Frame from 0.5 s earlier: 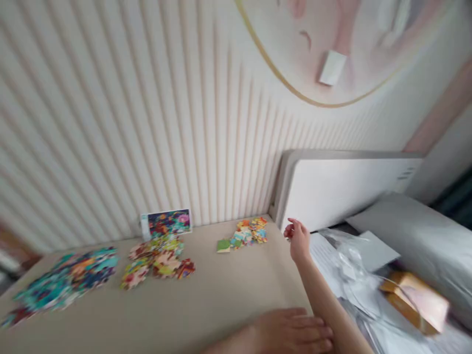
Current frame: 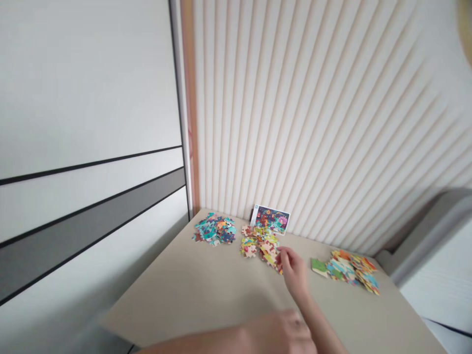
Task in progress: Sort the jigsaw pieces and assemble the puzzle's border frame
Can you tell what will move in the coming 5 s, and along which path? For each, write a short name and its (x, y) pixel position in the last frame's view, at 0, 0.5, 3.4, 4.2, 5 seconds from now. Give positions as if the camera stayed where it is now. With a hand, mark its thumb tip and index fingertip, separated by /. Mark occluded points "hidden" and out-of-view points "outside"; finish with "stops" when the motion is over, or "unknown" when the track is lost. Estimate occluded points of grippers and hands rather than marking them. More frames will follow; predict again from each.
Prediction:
pile of blue and teal puzzle pieces: (215, 230) (216, 228) (216, 263) (219, 268) (226, 301)
right hand: (283, 251)/(276, 251) (246, 263)/(242, 257) (237, 286)/(239, 262) (238, 287)/(236, 271) (244, 332)/(243, 295)

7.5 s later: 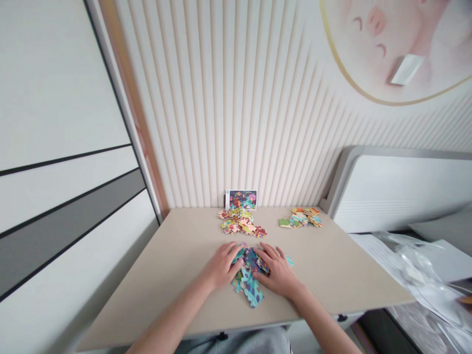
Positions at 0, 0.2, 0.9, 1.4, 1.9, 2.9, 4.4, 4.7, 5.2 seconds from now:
pile of yellow and red puzzle pieces: (240, 222) (240, 222) (240, 222) (240, 223) (240, 222) (239, 220) (184, 213) (188, 216) (192, 217)
left hand: (242, 263)/(246, 246) (246, 295)/(250, 253) (241, 268)/(247, 251) (232, 235)/(233, 221) (233, 234)/(231, 220) (232, 233)/(231, 215) (185, 221)/(187, 217) (189, 220)/(188, 215) (189, 218)/(185, 211)
right hand: (255, 276)/(253, 250) (255, 267)/(252, 248) (254, 274)/(249, 253) (254, 233)/(253, 223) (256, 241)/(256, 229) (251, 233)/(253, 215) (185, 231)/(184, 215) (190, 231)/(190, 214) (243, 243)/(236, 232)

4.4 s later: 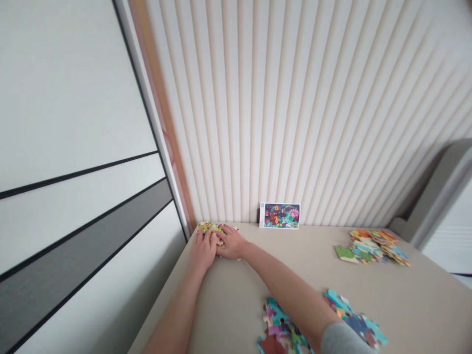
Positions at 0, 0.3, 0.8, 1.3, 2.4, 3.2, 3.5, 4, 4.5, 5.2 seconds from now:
pile of blue and teal puzzle pieces: (302, 325) (302, 325) (302, 325) (300, 323) (308, 321) (306, 317) (308, 315) (314, 315) (314, 316) (306, 316)
pile of yellow and red puzzle pieces: (214, 232) (219, 237) (223, 239) stops
left hand: (214, 239)/(215, 232) (218, 238)/(217, 230) (218, 235)/(213, 225) (216, 233)/(211, 222) (285, 327)/(300, 322) (296, 335)/(293, 314) (295, 338)/(296, 305) (295, 334)/(298, 314) (295, 336)/(299, 313) (290, 326)/(288, 303)
right hand: (214, 252)/(212, 231) (220, 253)/(219, 230) (302, 295)/(288, 272) (314, 325)/(297, 282) (334, 327)/(312, 289) (329, 324)/(326, 313) (330, 307)/(331, 304) (333, 286)/(333, 292) (335, 294)/(321, 284) (328, 308)/(312, 308)

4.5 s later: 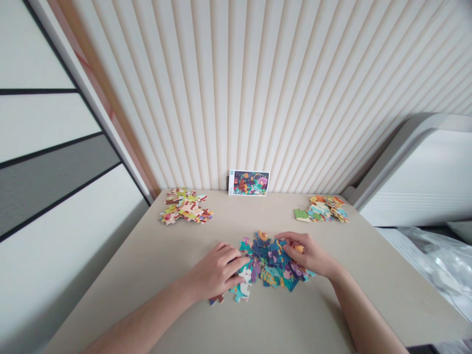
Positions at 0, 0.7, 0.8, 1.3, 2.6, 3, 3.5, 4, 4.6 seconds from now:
small bunch of orange and teal puzzle pieces: hidden hidden hidden hidden hidden (303, 249) (306, 252) (322, 244) (324, 250)
left hand: (244, 279)/(250, 262) (242, 272)/(243, 256) (242, 271)/(243, 256) (235, 280)/(235, 251) (235, 270)/(239, 250) (241, 270)/(238, 253) (233, 265)/(233, 250) (233, 263)/(234, 250) (234, 261)/(237, 247)
right hand: (283, 246)/(274, 239) (275, 257)/(263, 258) (275, 256)/(262, 254) (269, 266)/(268, 260) (288, 216)/(286, 210) (303, 257)/(296, 238) (303, 260)/(299, 246) (324, 251)/(314, 235) (325, 238)/(316, 227)

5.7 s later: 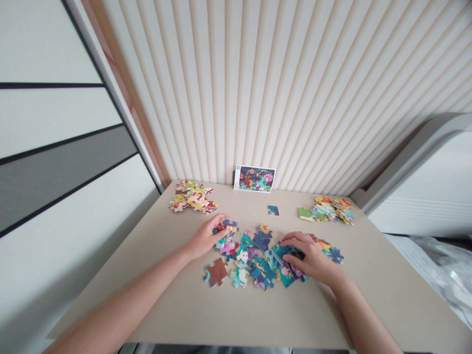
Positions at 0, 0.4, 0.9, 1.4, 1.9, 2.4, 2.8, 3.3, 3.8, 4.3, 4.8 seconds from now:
navy corner puzzle piece: (261, 241) (261, 241) (261, 241) (261, 238) (261, 236) (260, 235) (259, 234) (246, 231) (238, 209) stops
left hand: (229, 230)/(231, 219) (232, 236)/(238, 231) (231, 239)/(236, 237) (231, 239)/(236, 237) (230, 239)/(235, 236) (230, 240)/(235, 236) (235, 244)/(242, 225) (242, 242)/(246, 224) (234, 214)/(238, 203) (234, 215)/(240, 215) (233, 215)/(240, 213)
right hand: (284, 257)/(279, 248) (282, 256)/(278, 253) (270, 250)/(260, 245) (264, 246)/(259, 233) (267, 230)/(266, 231) (267, 232)/(265, 235) (265, 232)/(267, 230) (252, 235)/(255, 235) (275, 224)/(270, 219) (270, 225)/(270, 216) (272, 227)/(275, 215)

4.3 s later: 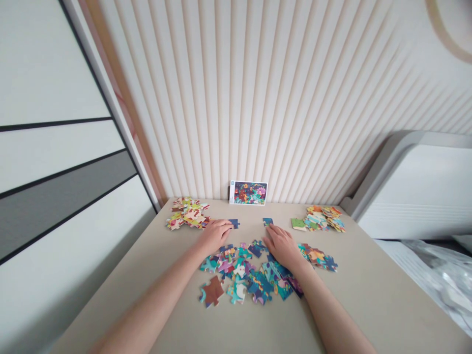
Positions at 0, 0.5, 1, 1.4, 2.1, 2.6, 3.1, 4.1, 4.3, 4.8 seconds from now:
small bunch of orange and teal puzzle pieces: (319, 257) (319, 257) (319, 257) (319, 257) (307, 258) (312, 259) (329, 264) (368, 266) stops
red and blue puzzle piece: hidden hidden hidden hidden hidden hidden (325, 273) (344, 270) (350, 267) (354, 271)
left hand: (230, 230)/(236, 229) (229, 230)/(236, 227) (229, 230)/(236, 225) (227, 229)/(236, 224) (231, 233)/(239, 227) (229, 236)/(234, 228) (225, 238)/(230, 227) (224, 238)/(233, 226) (226, 238)/(232, 227) (230, 238)/(236, 231)
right hand: (266, 238)/(266, 228) (268, 239)/(270, 227) (270, 241)/(272, 229) (274, 241)/(273, 228) (309, 264)/(301, 251) (314, 264)/(307, 247) (327, 267)/(319, 251) (340, 289)/(332, 277) (347, 285)/(337, 275) (313, 295)/(309, 283)

